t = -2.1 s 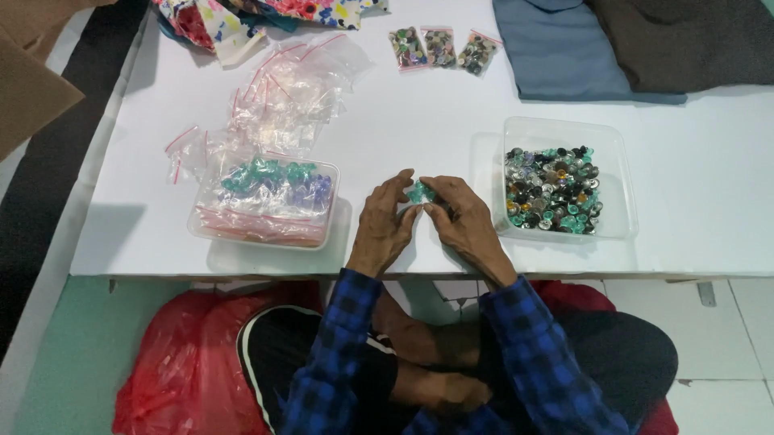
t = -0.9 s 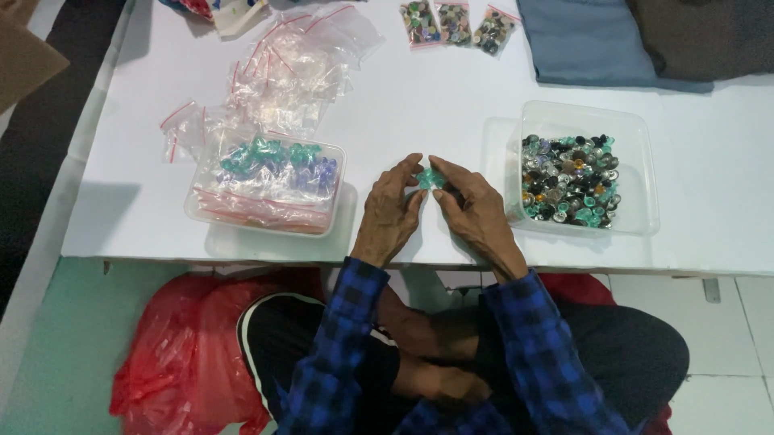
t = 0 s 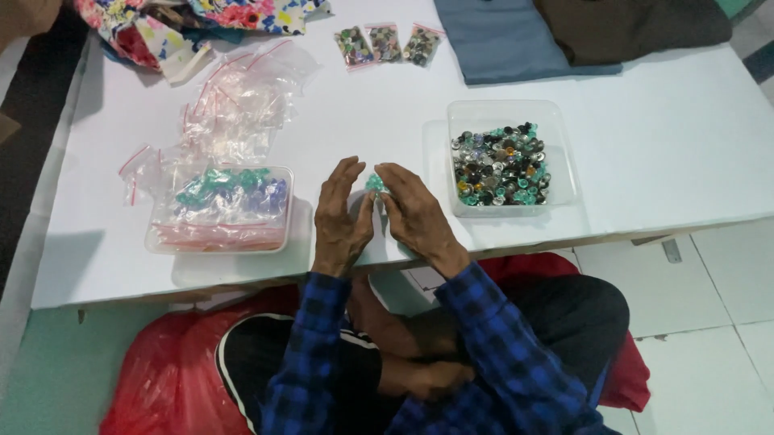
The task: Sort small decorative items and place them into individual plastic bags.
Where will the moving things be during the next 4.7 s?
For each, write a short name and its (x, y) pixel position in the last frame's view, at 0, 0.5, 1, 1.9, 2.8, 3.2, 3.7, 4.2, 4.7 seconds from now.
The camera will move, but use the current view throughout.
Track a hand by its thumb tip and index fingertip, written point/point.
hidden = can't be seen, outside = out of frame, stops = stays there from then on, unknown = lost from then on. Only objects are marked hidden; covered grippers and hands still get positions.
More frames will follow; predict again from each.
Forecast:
bunch of green buttons: (376, 185) (398, 185) (398, 185) (398, 185) (398, 185) (398, 185) (398, 185) (384, 197) (386, 202)
single green button: hidden hidden hidden hidden hidden (493, 124) (407, 158) (382, 204) (381, 209)
left hand: (371, 194)/(363, 164) (481, 217)/(482, 195) (470, 174)/(480, 159) (445, 119)/(470, 101) (461, 131)/(476, 117) (482, 128)/(493, 123) (408, 164)/(403, 151) (381, 215)/(381, 201) (382, 216)/(374, 204)
right hand: (381, 195)/(374, 170) (501, 151)/(485, 146) (502, 129)/(482, 133) (463, 145)/(469, 149) (483, 133)/(476, 134) (496, 126)/(490, 123) (420, 163)/(418, 158) (390, 210)/(393, 195) (392, 214)/(390, 190)

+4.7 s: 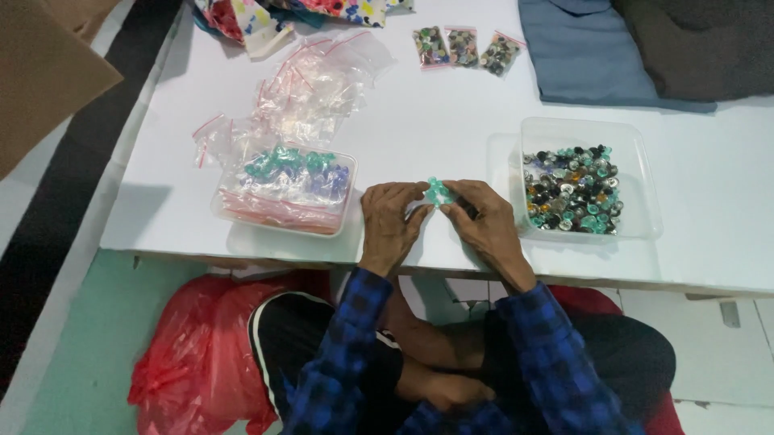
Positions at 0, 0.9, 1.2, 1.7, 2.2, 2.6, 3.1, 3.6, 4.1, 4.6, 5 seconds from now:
small clear zip bag: hidden hidden hidden (316, 109) (345, 101) (392, 141) (446, 165) (440, 177) (434, 180) (438, 176) (443, 188)
left hand: (433, 205)/(427, 193) (389, 226)/(363, 177) (387, 224)/(359, 178) (377, 226)/(353, 181) (387, 214)/(372, 186) (417, 192)/(380, 163) (437, 174)/(430, 171) (434, 179)/(441, 171) (422, 182)/(425, 178) (420, 175)/(424, 168) (445, 177)/(436, 139)
right hand: (443, 205)/(445, 181) (345, 142)/(331, 107) (335, 128)/(313, 107) (331, 121)/(330, 120) (368, 85)/(361, 85) (414, 113)/(403, 113) (466, 135)/(454, 126) (443, 172)/(436, 148) (450, 179)/(439, 151) (454, 176)/(431, 174) (464, 179)/(448, 186)

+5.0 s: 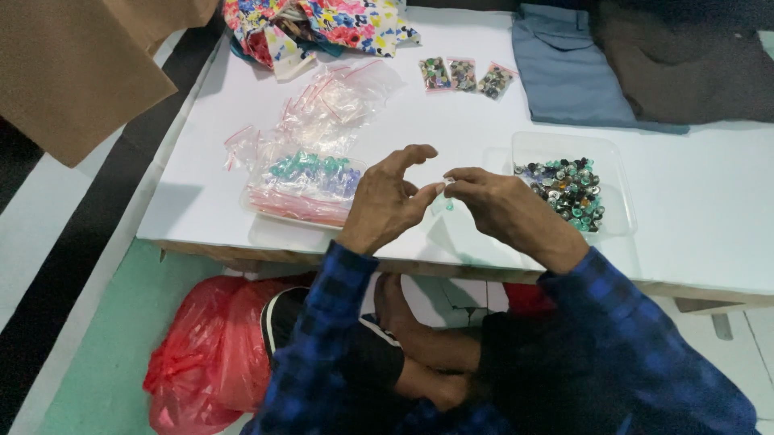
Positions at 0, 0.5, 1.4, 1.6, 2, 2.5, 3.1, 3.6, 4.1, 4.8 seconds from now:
small clear zip bag: (440, 197) (441, 204) (429, 201) (422, 198) (410, 206) (415, 206) (412, 208) (405, 202) stops
bunch of green buttons: (444, 203) (444, 203) (444, 203) (444, 203) (444, 203) (444, 203) (444, 203) (436, 196) (431, 191) (431, 191)
left hand: (442, 186)/(434, 152) (434, 219)/(446, 201) (421, 201)/(420, 197) (414, 198)/(413, 196) (398, 200)/(403, 190) (407, 198)/(410, 195) (407, 201)/(409, 196) (396, 193)/(399, 190) stops
right hand: (460, 189)/(446, 196) (461, 192)/(446, 195) (450, 202)/(433, 197) (442, 201)/(427, 178) (454, 207)/(454, 187) (459, 201)/(459, 193) (428, 192)/(417, 176) (433, 207)/(437, 194) (442, 189)/(443, 184) (433, 178)/(428, 166)

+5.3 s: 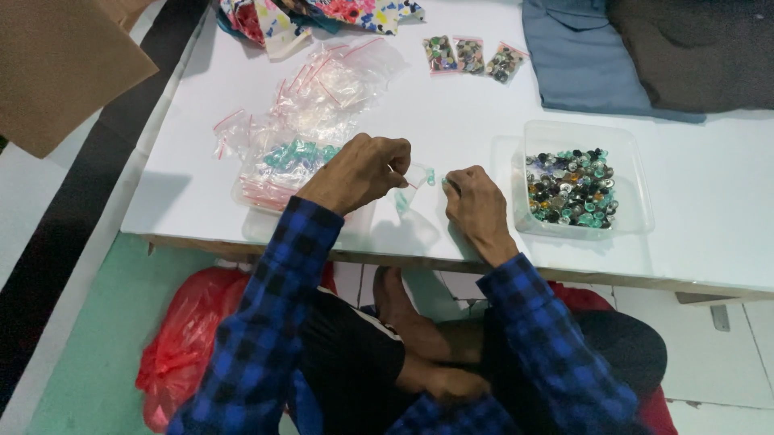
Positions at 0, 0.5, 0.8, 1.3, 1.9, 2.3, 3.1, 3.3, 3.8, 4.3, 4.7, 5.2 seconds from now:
small clear zip bag: (409, 191) (409, 195) (406, 189) (403, 189) (406, 195) (417, 191) (412, 186) (391, 174) (284, 154) (268, 169) (266, 170) (275, 170)
bunch of green buttons: (432, 178) (405, 205) (399, 198) (398, 199) (403, 204) (418, 202) (404, 200) (390, 191) (279, 148) (265, 163) (262, 164) (272, 164)
left hand: (399, 183)/(400, 176) (403, 186)/(408, 177) (393, 182)/(397, 172) (392, 182)/(395, 177) (396, 183)/(396, 178) (412, 187)/(406, 146) (404, 177)/(403, 172) (376, 158)/(369, 164) (256, 191)/(252, 203) (258, 191)/(216, 185) (268, 190)/(255, 187) (271, 193)/(256, 183)
right hand: (446, 184)/(450, 178) (426, 175)/(420, 163) (435, 177)/(435, 160) (441, 178)/(435, 172) (417, 170)/(417, 148) (426, 184)/(428, 141) (419, 193)/(421, 164) (405, 196)/(404, 176) (275, 143)/(281, 124) (274, 155)/(265, 141) (278, 189)/(262, 155) (287, 192)/(271, 158)

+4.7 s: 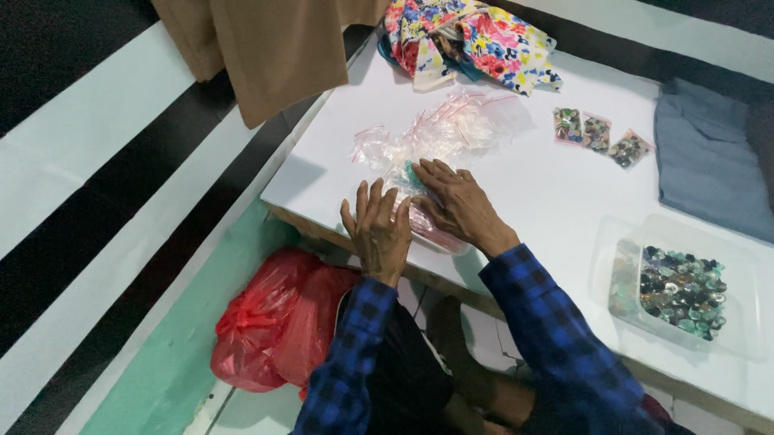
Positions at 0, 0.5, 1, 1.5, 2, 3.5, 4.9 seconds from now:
small clear zip bag: (411, 180) (413, 182) (418, 179) (420, 179) (452, 185) stops
bunch of green buttons: (412, 174) (414, 176) (419, 173) (421, 173) (454, 178) stops
left hand: (409, 199)/(396, 192) (406, 202)/(396, 188) (410, 198)/(400, 188) (413, 199)/(404, 191) (427, 197)/(415, 179) (662, 267)/(697, 259) (641, 268)/(683, 252)
right hand: (417, 200)/(411, 166) (418, 205)/(413, 170) (429, 196)/(419, 165) (423, 203)/(422, 171) (466, 182)/(471, 165) (736, 277)/(714, 271) (700, 258)/(691, 255)

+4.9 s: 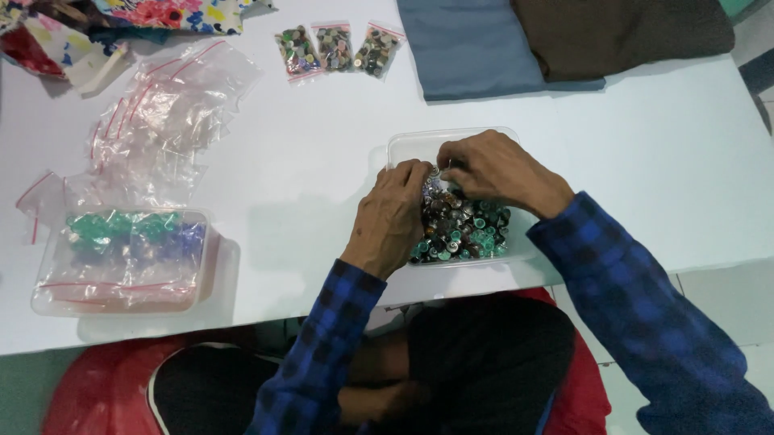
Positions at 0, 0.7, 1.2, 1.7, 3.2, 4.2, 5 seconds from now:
small dark button: hidden hidden hidden hidden (476, 174) (477, 174) (357, 205)
left hand: (405, 208)/(429, 176) (450, 193)/(456, 188) (446, 196)/(465, 170) (467, 189)/(472, 170) (460, 179)/(461, 171) (470, 179)/(470, 171) (360, 208)/(357, 200)
right hand: (449, 172)/(447, 169) (502, 158)/(486, 154) (478, 165)/(478, 160) (478, 190)/(464, 186) (482, 174)/(482, 168) (484, 181)/(467, 177) (360, 204)/(353, 197)

